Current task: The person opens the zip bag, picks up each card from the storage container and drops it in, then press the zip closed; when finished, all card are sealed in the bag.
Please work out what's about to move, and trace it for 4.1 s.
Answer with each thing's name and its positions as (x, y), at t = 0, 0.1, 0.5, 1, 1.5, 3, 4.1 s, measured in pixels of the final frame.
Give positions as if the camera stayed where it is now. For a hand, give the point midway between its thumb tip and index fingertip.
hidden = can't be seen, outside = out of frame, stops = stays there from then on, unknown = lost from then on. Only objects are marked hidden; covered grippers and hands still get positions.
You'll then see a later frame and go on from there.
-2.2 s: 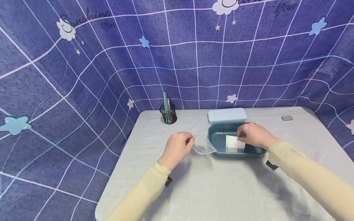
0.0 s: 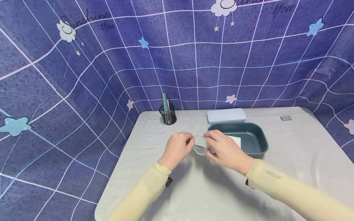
right hand: (207, 148) (206, 148) (200, 145) (200, 145) (200, 145) (225, 130) (231, 143)

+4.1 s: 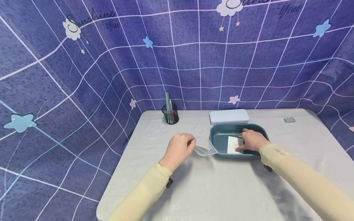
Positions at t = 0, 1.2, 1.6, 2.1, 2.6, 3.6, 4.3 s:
small white printed card: (235, 145) (236, 144) (236, 144) (229, 137) (218, 139) (205, 146) (202, 147)
right hand: (234, 144) (237, 139) (237, 140) (232, 137) (225, 140) (211, 148) (205, 147)

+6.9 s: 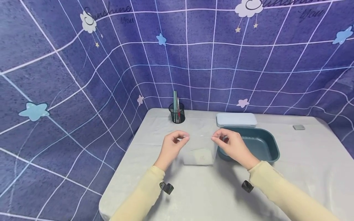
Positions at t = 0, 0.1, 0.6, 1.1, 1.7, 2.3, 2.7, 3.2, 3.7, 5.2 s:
right hand: (209, 139) (210, 139) (212, 139) (193, 139) (190, 139) (193, 139) (199, 139) (208, 142) (214, 142) (207, 135)

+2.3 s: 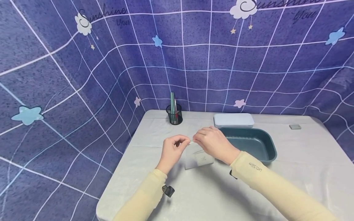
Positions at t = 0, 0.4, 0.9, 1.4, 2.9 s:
left hand: (187, 140) (186, 140) (184, 141) (182, 140) (178, 135)
right hand: (190, 140) (197, 140) (206, 143) (212, 142) (204, 136)

